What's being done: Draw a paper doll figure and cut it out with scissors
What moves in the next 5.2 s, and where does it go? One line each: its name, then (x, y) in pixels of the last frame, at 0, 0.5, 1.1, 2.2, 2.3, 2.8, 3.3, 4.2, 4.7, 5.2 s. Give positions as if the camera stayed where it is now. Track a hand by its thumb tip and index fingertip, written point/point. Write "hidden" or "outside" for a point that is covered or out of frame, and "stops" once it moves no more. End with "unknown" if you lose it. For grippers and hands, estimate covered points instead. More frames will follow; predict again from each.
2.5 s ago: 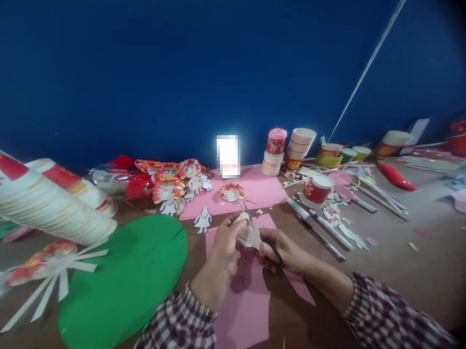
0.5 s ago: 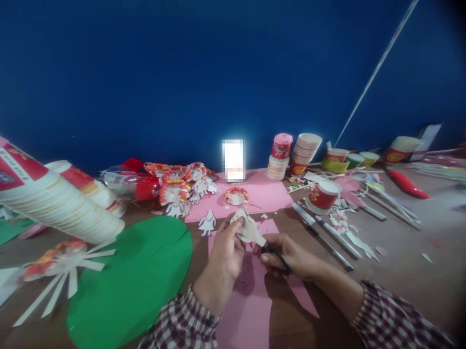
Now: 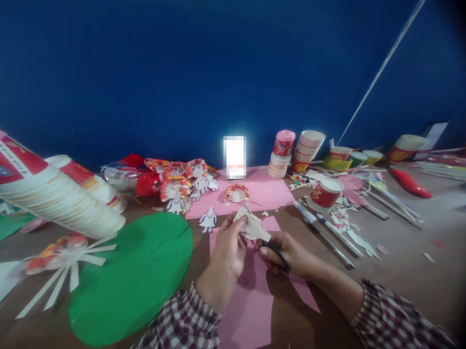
black-handled scissors: (263, 242) (263, 241) (274, 221) (277, 225) (276, 224) (286, 216) (291, 212) (284, 218) (265, 244) (265, 242)
paper cup piece with doll drawing: (251, 225) (252, 224) (253, 222) (257, 221) (255, 220) (259, 227) (265, 215) (251, 210) (237, 203) (245, 206)
left hand: (248, 216)/(239, 214) (248, 217)/(240, 215) (248, 217)/(241, 214) (261, 223)/(258, 218) (259, 222)/(256, 219) (262, 231)/(262, 227) (243, 210)/(247, 210) (249, 214)/(246, 216) (235, 208)/(231, 209) (241, 211)/(237, 212)
right hand: (258, 250)/(261, 252) (257, 248)/(260, 254) (264, 233)/(266, 236) (264, 236)/(267, 227) (266, 233)/(266, 226) (273, 227)/(274, 218) (279, 222)/(281, 213) (270, 226)/(272, 216) (259, 258)/(260, 256) (261, 252)/(262, 255)

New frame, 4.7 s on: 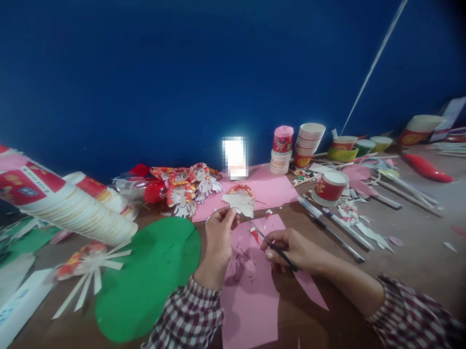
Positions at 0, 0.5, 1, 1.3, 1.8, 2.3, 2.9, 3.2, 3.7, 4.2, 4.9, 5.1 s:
paper cup piece with doll drawing: (239, 204) (246, 206) (255, 211) (256, 211) (257, 212) stops
left hand: (237, 208)/(234, 210) (243, 211)/(239, 213) (250, 215)/(247, 217) (251, 216)/(247, 218) (252, 217)/(249, 218) stops
right hand: (262, 257)/(264, 254) (264, 251)/(266, 253) (265, 245)/(264, 248) (264, 245)/(264, 248) (264, 245)/(265, 248) (265, 245)/(264, 247) (264, 244)/(264, 246) (265, 246)/(266, 248) (265, 247)/(268, 250) stops

